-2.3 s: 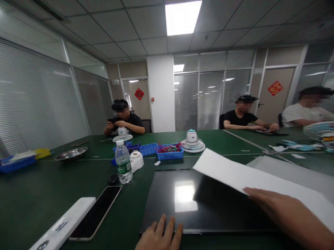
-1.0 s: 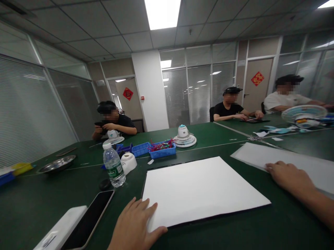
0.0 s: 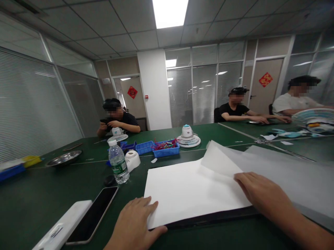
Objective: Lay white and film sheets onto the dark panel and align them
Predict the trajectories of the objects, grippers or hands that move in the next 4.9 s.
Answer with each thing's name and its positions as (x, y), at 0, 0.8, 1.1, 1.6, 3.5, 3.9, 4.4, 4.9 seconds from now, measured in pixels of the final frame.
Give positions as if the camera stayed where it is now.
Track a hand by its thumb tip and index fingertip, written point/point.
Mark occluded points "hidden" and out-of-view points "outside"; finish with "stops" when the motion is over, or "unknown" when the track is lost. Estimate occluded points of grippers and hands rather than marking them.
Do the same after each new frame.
white opaque sheet: (196, 187) (203, 191) stops
translucent film sheet: (248, 174) (254, 175) (233, 190) (213, 189) (185, 197) hidden hidden hidden
translucent film sheet: (287, 175) (287, 175) (287, 175) (287, 175) hidden (196, 196) (200, 198) (201, 198)
left hand: (162, 228)/(157, 203) (160, 231)/(156, 205) (162, 219)/(157, 191) (161, 211)/(154, 191) (161, 216)/(157, 195) (160, 212)/(155, 193) (149, 200)/(147, 186) (157, 208)/(150, 188)
right hand: (244, 182)/(238, 178) (253, 178)/(241, 168) (215, 221)/(202, 206) (222, 207)/(216, 195) unknown

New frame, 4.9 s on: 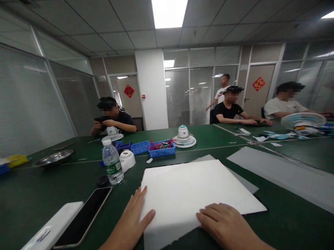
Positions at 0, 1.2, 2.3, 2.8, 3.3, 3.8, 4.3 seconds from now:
translucent film sheet: (194, 198) (196, 191) (196, 191) (196, 191) hidden hidden hidden
translucent film sheet: (284, 172) (284, 172) hidden (232, 188) (208, 191) (201, 193) (197, 191)
left hand: (151, 209)/(145, 188) (154, 210)/(148, 190) (158, 233)/(157, 201) (159, 229)/(155, 195) (158, 231)/(154, 193) (157, 245)/(155, 195) (155, 235)/(155, 196)
right hand: (204, 224)/(196, 216) (216, 218)/(205, 205) unknown

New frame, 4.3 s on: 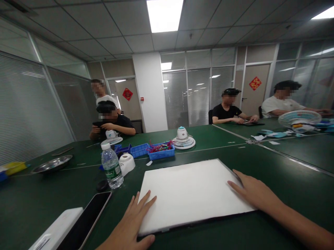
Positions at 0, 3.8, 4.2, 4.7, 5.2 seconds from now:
translucent film sheet: (194, 192) hidden (205, 185) (193, 189) (193, 189)
left hand: (154, 239)/(155, 199) (144, 229)/(164, 211) (154, 224)/(157, 217) (157, 228)/(157, 210) (153, 227)/(157, 211)

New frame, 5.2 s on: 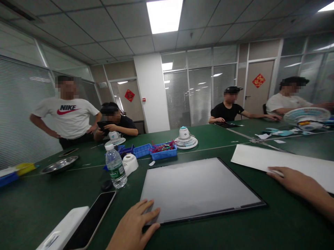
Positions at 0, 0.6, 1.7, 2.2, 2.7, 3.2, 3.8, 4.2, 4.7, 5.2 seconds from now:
translucent film sheet: hidden hidden hidden hidden hidden hidden (290, 166) (283, 170) (225, 186) (204, 192)
translucent film sheet: (288, 165) (285, 166) (210, 189) (204, 187) (197, 189) stops
left hand: (156, 225)/(160, 210) (155, 226)/(160, 211) (154, 225)/(160, 207) (156, 227)/(159, 200) (155, 223)/(158, 202) (155, 223)/(157, 206) (154, 223)/(154, 208) (153, 224)/(154, 209) (152, 223)/(154, 209) (154, 221)/(154, 205)
right hand: (270, 172)/(272, 169) (272, 164)/(274, 164) (234, 187)/(229, 179) (232, 202)/(221, 186) (232, 211)/(218, 199) (232, 212)/(217, 199) (263, 174)/(265, 170) (265, 169)/(264, 167) (221, 214)/(211, 206) (237, 186)/(234, 185)

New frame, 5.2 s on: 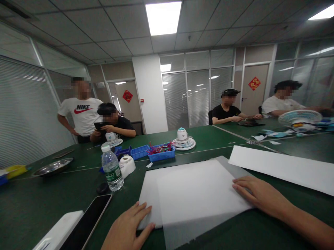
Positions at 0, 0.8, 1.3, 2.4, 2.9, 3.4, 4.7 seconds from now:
white opaque sheet: (286, 167) (286, 167) (286, 167) (275, 171) (217, 186) (206, 187) (188, 189)
translucent film sheet: (202, 194) (194, 191) (194, 191) (152, 196) (152, 196) (152, 196) hidden
right hand: (235, 188)/(231, 186) (228, 214)/(214, 194) (230, 215)/(216, 197) (252, 172)/(246, 167) (225, 200)/(215, 187) (234, 186)/(234, 179) (227, 201)/(224, 183)

